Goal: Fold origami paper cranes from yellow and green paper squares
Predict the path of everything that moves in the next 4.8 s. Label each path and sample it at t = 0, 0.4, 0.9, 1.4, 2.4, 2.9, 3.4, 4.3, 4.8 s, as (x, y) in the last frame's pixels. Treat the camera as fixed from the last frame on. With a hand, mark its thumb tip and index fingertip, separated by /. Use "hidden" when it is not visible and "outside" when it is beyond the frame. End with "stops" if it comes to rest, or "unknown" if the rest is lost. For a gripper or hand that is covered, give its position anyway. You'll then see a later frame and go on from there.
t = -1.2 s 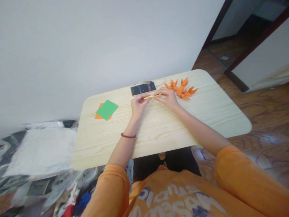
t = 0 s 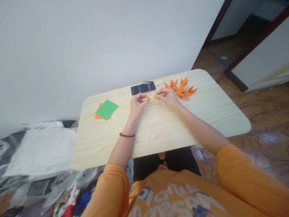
right hand: (153, 97)/(155, 96) (152, 98)/(155, 97) (154, 93)/(154, 93) (153, 96)/(155, 89) (154, 96)/(153, 96) (152, 96)/(152, 97) (151, 97)/(151, 97) (153, 97)/(154, 95) (152, 98)/(157, 93)

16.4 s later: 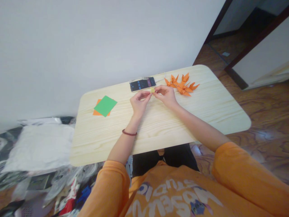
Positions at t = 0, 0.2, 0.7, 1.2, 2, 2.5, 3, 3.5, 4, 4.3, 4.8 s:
left hand: (153, 93)/(150, 94) (152, 93)/(149, 90) (152, 93)/(149, 91) (153, 93)/(149, 90) (153, 93)/(151, 94) (155, 94)/(151, 93) (156, 95)/(154, 96) (157, 97)/(155, 98) (156, 96)/(154, 96) (155, 95)/(152, 96) (153, 95)/(152, 96)
right hand: (151, 93)/(154, 93) (151, 93)/(154, 93) (151, 94)/(155, 93) (151, 92)/(155, 91) (153, 90)/(157, 91) (153, 89)/(155, 90) (152, 90)/(156, 91) (156, 86)/(160, 87) (153, 90)/(156, 89) (156, 90)/(154, 82) (157, 90)/(154, 90)

